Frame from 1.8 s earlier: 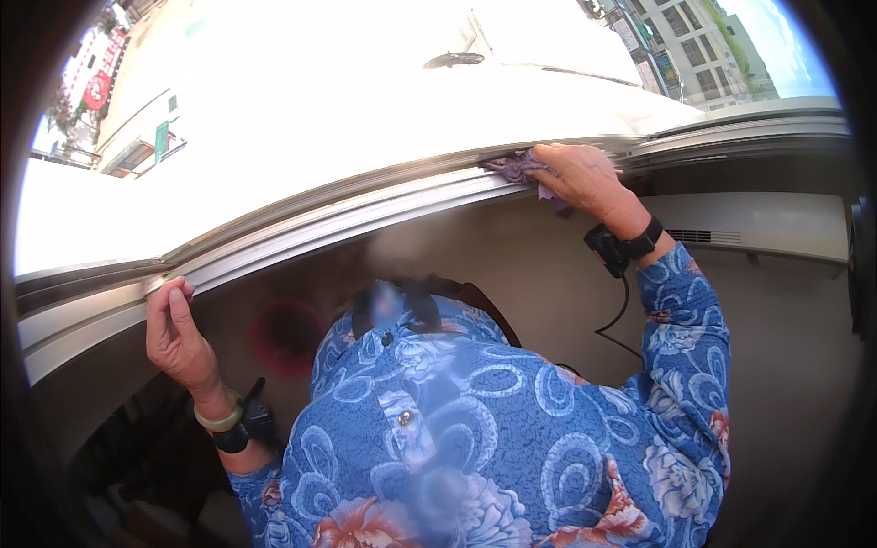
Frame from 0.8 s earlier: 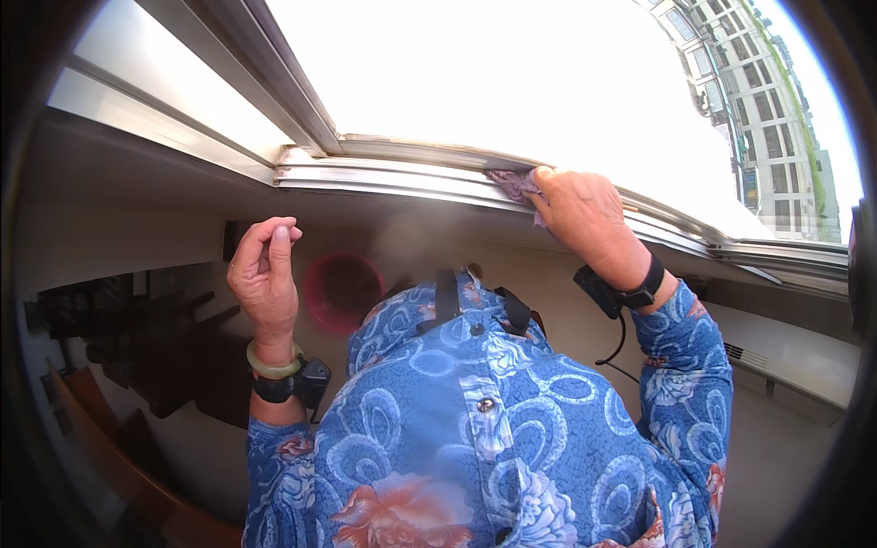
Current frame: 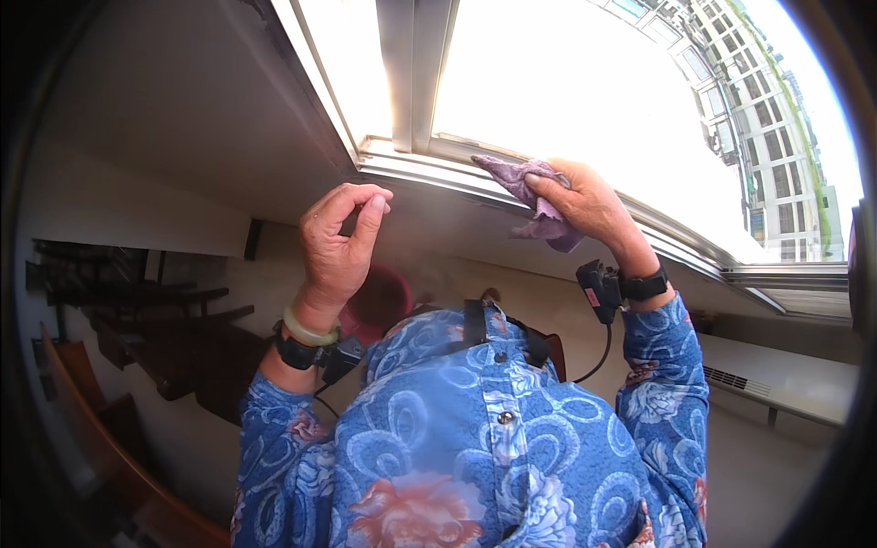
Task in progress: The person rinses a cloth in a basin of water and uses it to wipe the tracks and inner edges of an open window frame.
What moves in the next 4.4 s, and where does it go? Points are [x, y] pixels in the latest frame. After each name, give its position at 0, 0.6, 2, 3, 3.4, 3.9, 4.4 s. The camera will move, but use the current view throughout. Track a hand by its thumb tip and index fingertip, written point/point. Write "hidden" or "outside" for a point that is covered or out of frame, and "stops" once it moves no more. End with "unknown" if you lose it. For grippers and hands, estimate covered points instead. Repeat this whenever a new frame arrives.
purple cloth: [534, 196] [527, 222] [434, 258] [353, 280] [325, 302] [211, 351] [270, 308]
left hand: [378, 197]/[385, 196] [405, 191]/[408, 191] [364, 242]/[376, 219] [292, 270]/[313, 234] [222, 302]/[239, 280] [141, 329]/[162, 300] [416, 401]/[417, 353]
right hand: [532, 180]/[528, 186] [533, 184]/[507, 196] [456, 246]/[425, 237] [372, 227]/[337, 242] [401, 217]/[368, 231] [413, 241]/[398, 233] [349, 279]/[319, 281]

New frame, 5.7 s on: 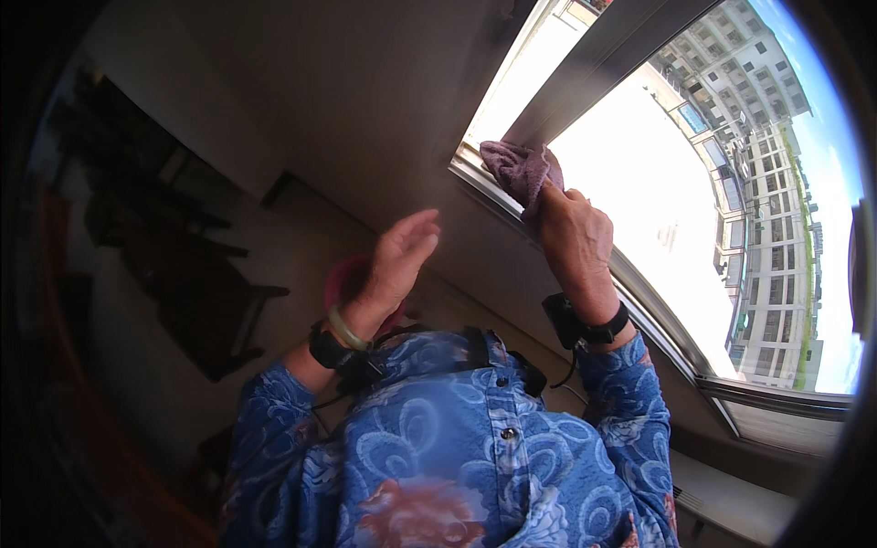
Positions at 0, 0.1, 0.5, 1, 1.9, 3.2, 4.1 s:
purple cloth: [521, 171] [513, 172] [518, 174] [536, 192] [569, 243] [652, 357] [613, 318]
left hand: [434, 238]/[436, 211] [426, 244]/[430, 223] [411, 247]/[417, 237] [383, 253]/[392, 242] [430, 255]/[440, 247] [372, 119]/[383, 114] [364, 106]/[376, 101]
right hand: [548, 204]/[538, 179] [547, 199]/[536, 179] [529, 195]/[526, 181] [560, 209]/[553, 196] [593, 265]/[591, 255] [642, 369]/[640, 370] [608, 341]/[607, 339]

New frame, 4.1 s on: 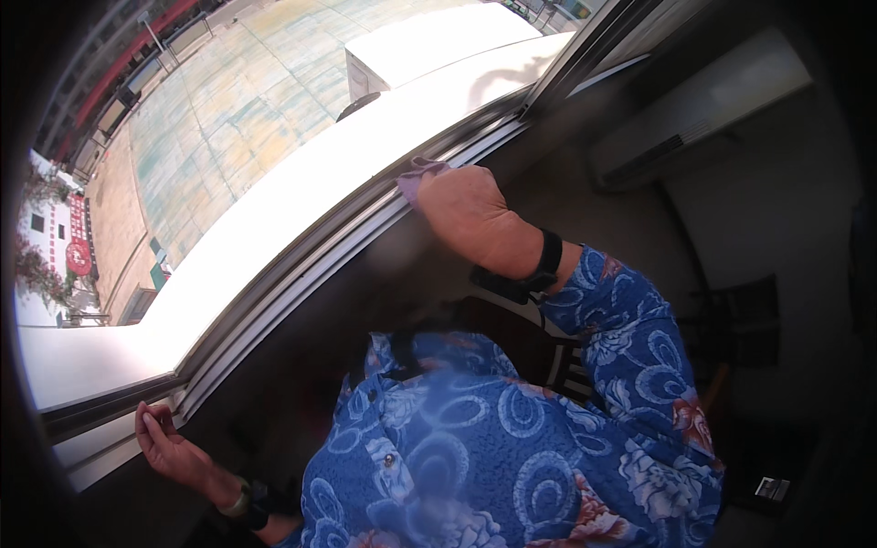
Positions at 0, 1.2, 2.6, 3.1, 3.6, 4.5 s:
purple cloth: [417, 178] [338, 248] [312, 281] [297, 398] [318, 263] [291, 269]
left hand: [143, 421]/[139, 406] [180, 412]/[177, 397] [287, 313]/[279, 305] [263, 416]/[262, 416] [276, 402]/[268, 397] [265, 300]/[261, 292]
right hand: [445, 196]/[443, 193] [368, 288]/[371, 276] [329, 260]/[338, 253] [311, 389]/[308, 381] [342, 251]/[321, 238] [311, 249]/[323, 240]

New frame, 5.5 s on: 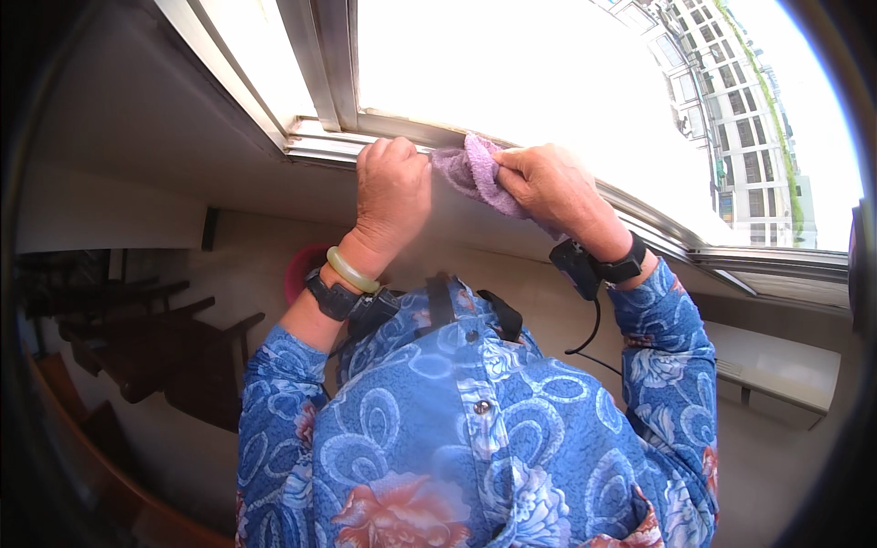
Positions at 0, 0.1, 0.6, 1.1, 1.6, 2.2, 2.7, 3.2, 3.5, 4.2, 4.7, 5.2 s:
purple cloth: [473, 171] [463, 195] [358, 253] [459, 224] [387, 256] [315, 262] [358, 224] [427, 176] [541, 224] [678, 264] [612, 211] [663, 251]
left hand: [425, 168]/[424, 164] [403, 181]/[403, 179] [300, 294]/[297, 289] [378, 227]/[370, 196] [365, 241]/[366, 228] [209, 266]/[233, 240] [279, 229]/[324, 170] [432, 190]/[429, 156] [556, 236]/[535, 178] [392, 211]/[400, 197] [402, 204]/[410, 192] [358, 217]/[365, 206]
right hand: [503, 170]/[505, 174] [490, 197]/[486, 193] [387, 255]/[389, 251] [466, 233]/[446, 205] [427, 258]/[398, 218] [434, 264]/[417, 239] [429, 226]/[415, 209] [475, 207]/[446, 157] [552, 237]/[526, 237] [690, 282]/[690, 276] [605, 238]/[607, 239] [681, 269]/[680, 252]

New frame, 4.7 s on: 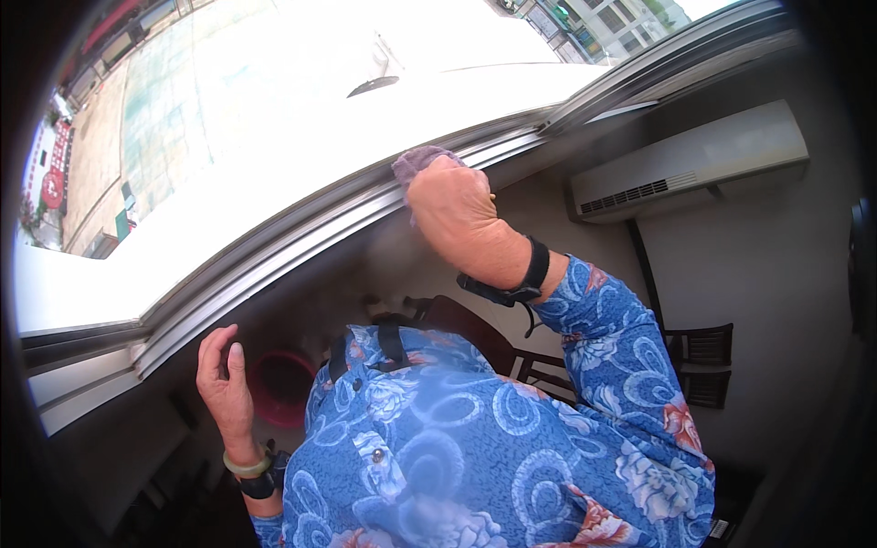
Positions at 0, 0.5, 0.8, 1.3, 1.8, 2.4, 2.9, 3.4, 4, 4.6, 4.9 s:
purple cloth: [419, 164] [514, 152] [565, 143] [543, 150] [471, 169] [535, 154] [529, 161] [510, 167] [462, 182] [276, 263] [245, 265]
thin wooden stick: hidden hidden hidden [615, 138] [575, 140] hidden hidden [582, 124] [541, 150] [319, 201] [280, 204]
left hand: [234, 347]/[232, 329] [226, 369]/[224, 355] [237, 368]/[236, 355] [238, 369]/[236, 355] unknown
right hand: [432, 198]/[436, 195] [549, 158]/[536, 139] [593, 143]/[579, 135] [559, 144]/[559, 147] [507, 155]/[499, 152] [562, 147]/[541, 138] [546, 160]/[530, 149] [535, 152]/[515, 151] [476, 183]/[463, 173] [276, 264]/[282, 263] [244, 264]/[250, 263]

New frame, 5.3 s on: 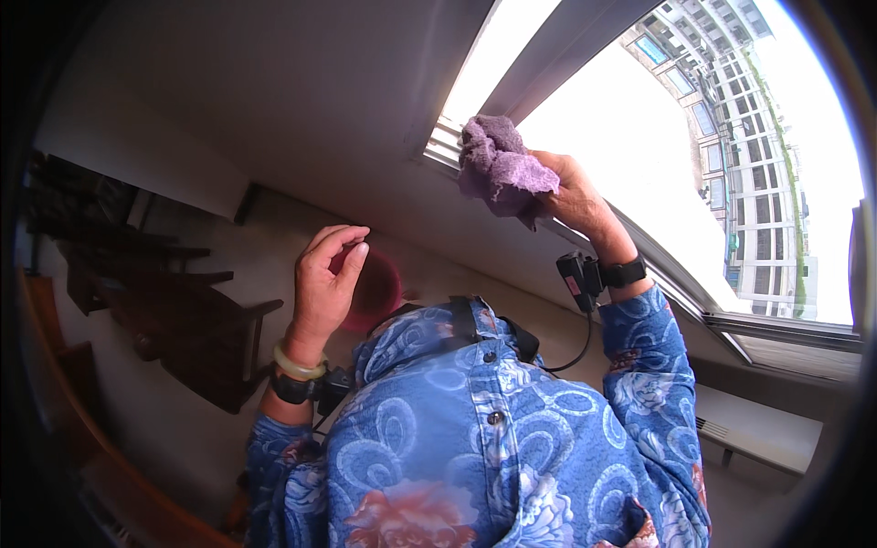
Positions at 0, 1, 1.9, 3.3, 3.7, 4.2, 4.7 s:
purple cloth: [502, 170] [368, 283] [327, 245] [413, 249] [413, 249] [398, 248] [392, 240]
thin wooden stick: hidden hidden [533, 245] [535, 347] [446, 289] [403, 243] [379, 243]
left hand: [364, 245]/[366, 232] [328, 285]/[332, 259] [286, 266]/[291, 246] [364, 273]/[367, 266] [376, 305]/[377, 303] [393, 244]/[379, 255] [377, 251]/[379, 260]
right hand: [519, 184]/[509, 181] [411, 275]/[383, 250] [546, 265]/[534, 261] [536, 359]/[531, 358] [444, 299]/[436, 299] [400, 252]/[402, 246] [377, 250]/[371, 261]

